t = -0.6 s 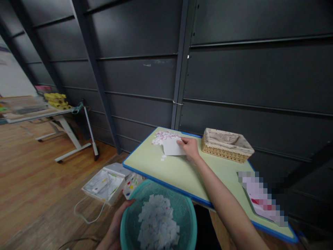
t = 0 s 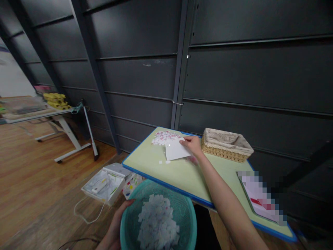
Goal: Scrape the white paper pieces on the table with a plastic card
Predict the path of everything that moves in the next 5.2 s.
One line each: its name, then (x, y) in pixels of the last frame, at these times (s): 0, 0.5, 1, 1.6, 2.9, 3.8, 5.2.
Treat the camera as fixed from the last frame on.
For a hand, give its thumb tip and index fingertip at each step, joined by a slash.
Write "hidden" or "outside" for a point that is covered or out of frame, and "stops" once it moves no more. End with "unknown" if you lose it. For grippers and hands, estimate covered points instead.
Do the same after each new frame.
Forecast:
white plastic card: (176, 149) (176, 150) (175, 144) (175, 146) (173, 153) (172, 154) (170, 157)
small white paper scraps: (164, 162) (164, 162) (165, 161) (165, 161) (159, 166) (159, 170) (158, 177)
right hand: (181, 142)/(180, 143) (181, 142)/(179, 143) (181, 139)/(180, 138) (181, 140)/(180, 140) (176, 146)/(179, 148) (175, 147)/(178, 149) (174, 150)/(175, 150)

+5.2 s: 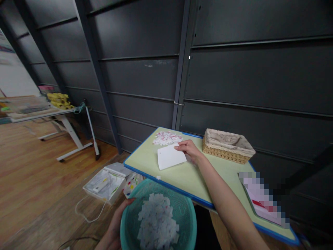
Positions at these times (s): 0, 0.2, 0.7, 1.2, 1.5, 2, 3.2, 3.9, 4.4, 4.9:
white plastic card: (171, 157) (168, 162) (179, 149) (178, 153) (171, 161) (170, 162) (176, 142) (181, 143) (179, 142) (182, 144)
right hand: (175, 150)/(176, 150) (172, 154)/(174, 155) (183, 142)/(183, 142) (180, 146)/(181, 148) (174, 153)/(174, 153) (173, 154)/(174, 155) (181, 140)/(180, 140) (189, 137)/(189, 137) (186, 137)/(186, 138) (189, 137)/(189, 138)

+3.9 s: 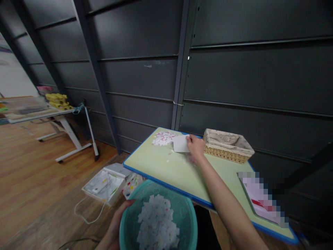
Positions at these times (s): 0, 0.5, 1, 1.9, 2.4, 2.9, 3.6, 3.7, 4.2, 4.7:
white plastic card: (181, 144) (179, 142) (181, 144) (182, 145) (180, 147) (177, 152) (179, 157) (178, 158) (167, 165) (177, 154)
left hand: (138, 203)/(143, 201) (138, 203)/(141, 205) (138, 203)/(140, 204) (137, 203)/(140, 202) (138, 202)/(139, 205) (138, 203)/(138, 205) (138, 203)/(138, 205) (138, 203)/(139, 206) stops
right hand: (189, 137)/(188, 138) (185, 138)/(185, 138) (188, 137)/(188, 138) (189, 137)/(189, 139) (186, 138)/(186, 141) (182, 141)/(180, 143) (181, 147)/(182, 149) (180, 147)/(181, 150) (172, 154)/(175, 156) (179, 146)/(182, 148)

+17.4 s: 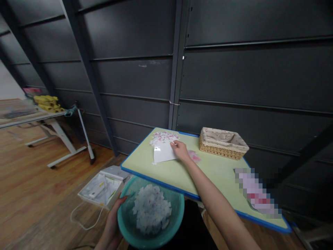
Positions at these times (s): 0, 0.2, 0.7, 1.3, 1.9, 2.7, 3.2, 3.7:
white plastic card: (164, 152) (161, 158) (173, 144) (167, 151) (171, 140) (163, 145) stops
right hand: (171, 143)/(170, 146) (166, 148)/(168, 152) (182, 137)/(179, 140) (173, 142)/(173, 147) (178, 138)/(177, 138) (171, 141)/(170, 140) stops

